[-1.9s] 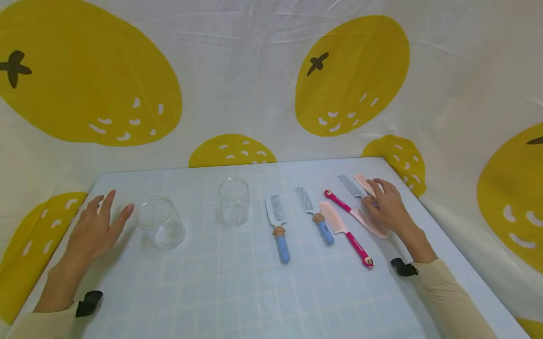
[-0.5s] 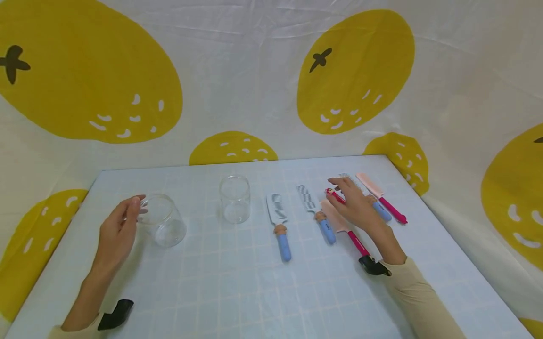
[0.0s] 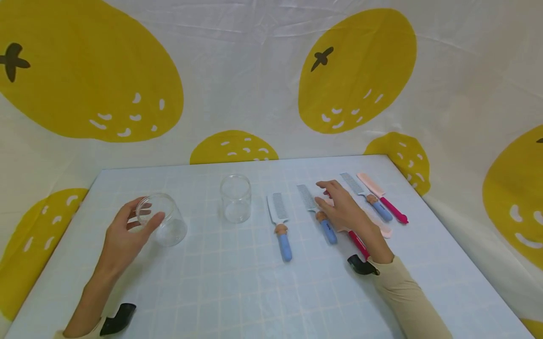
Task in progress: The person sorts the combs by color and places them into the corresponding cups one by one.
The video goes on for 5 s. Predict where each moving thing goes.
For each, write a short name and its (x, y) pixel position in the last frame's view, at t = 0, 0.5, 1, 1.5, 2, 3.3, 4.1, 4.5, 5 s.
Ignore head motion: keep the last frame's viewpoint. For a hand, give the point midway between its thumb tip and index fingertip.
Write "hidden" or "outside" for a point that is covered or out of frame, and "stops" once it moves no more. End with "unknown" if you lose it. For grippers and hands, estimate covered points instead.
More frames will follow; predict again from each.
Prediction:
light blue comb with bear handle: (318, 213) (318, 213) (317, 213) (316, 214) (315, 214) (300, 191) (266, 188) (249, 188) (233, 179)
right hand: (316, 193) (310, 198) (313, 201) (313, 199) (312, 198) (305, 182) (270, 178) (254, 175) (241, 166)

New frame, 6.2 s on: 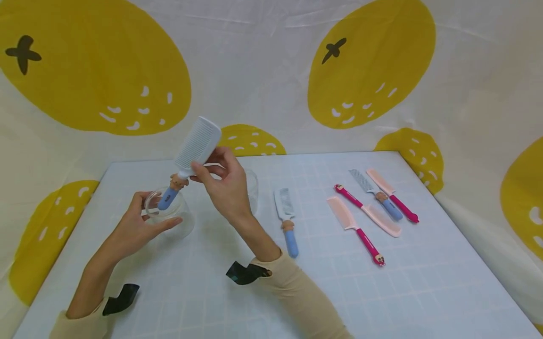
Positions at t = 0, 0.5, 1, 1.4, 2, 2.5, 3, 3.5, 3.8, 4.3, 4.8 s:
light blue comb with bear handle: (185, 171) (173, 182) (168, 192) (169, 197) (155, 204) stops
right hand: (193, 159) (178, 171) (169, 184) (169, 190) (180, 192) (204, 189) (230, 189) (259, 191) (270, 194) (274, 201) (275, 207)

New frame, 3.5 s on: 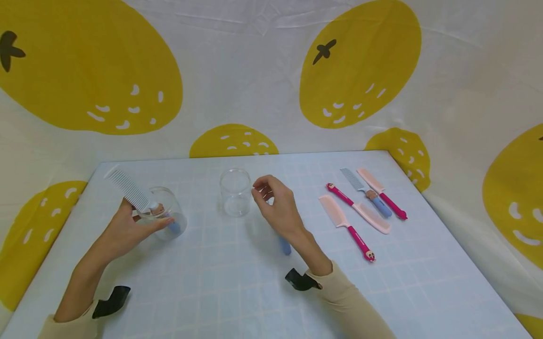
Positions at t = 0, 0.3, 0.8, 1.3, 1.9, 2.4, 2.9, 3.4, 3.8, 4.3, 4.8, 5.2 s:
light blue comb with bear handle: (281, 221) (281, 221) (281, 221) (279, 221) (281, 221) (288, 216) (286, 211) (276, 208) (263, 206) (244, 202) (228, 192) (214, 182)
right hand: (252, 190) (263, 193) (267, 200) (268, 206) (275, 206) (281, 198) (277, 191) (271, 189) (261, 187) (243, 182) (229, 173) (219, 163)

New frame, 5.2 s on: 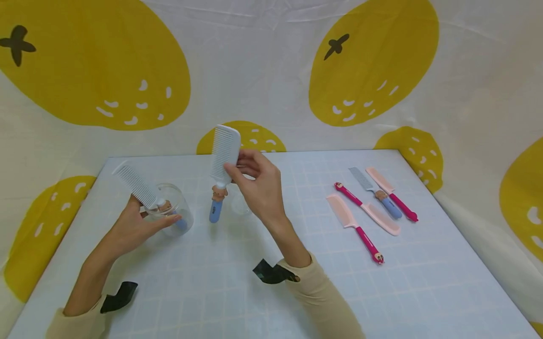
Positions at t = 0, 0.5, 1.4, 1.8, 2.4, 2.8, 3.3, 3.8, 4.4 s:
light blue comb with bear handle: (221, 181) (206, 166) (182, 171) (170, 185) (163, 194) (164, 197) stops
right hand: (227, 161) (217, 148) (190, 154) (173, 169) (160, 182) (159, 192) (158, 195) (173, 191) (196, 188)

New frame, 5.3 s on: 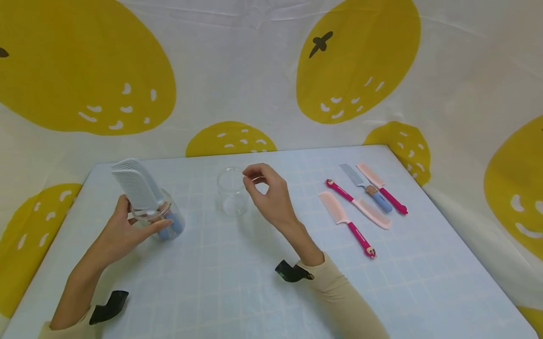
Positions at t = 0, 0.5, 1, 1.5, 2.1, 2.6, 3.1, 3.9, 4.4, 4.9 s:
light blue comb with bear handle: (367, 187) (367, 187) (367, 187) (367, 187) (367, 187) (367, 187) (368, 188) (364, 188) (373, 183) (369, 175)
right hand: (242, 177) (277, 168) (304, 164) (329, 161) (359, 161) (369, 176) (368, 179) (364, 183) (367, 169) (362, 158)

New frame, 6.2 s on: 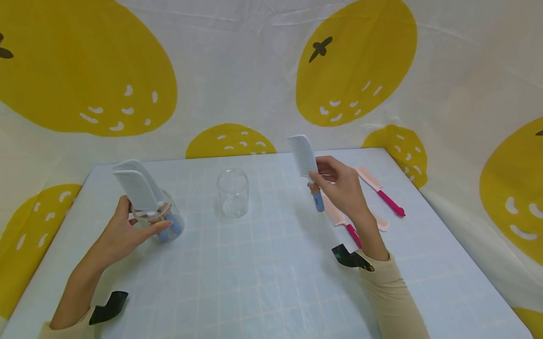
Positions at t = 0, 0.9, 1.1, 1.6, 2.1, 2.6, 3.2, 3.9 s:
light blue comb with bear handle: (311, 179) (266, 188) (254, 188) (226, 180) (207, 170) (189, 165) (167, 174) (152, 197)
right hand: (311, 167) (268, 179) (255, 178) (231, 169) (215, 161) (195, 158) (171, 167) (146, 194)

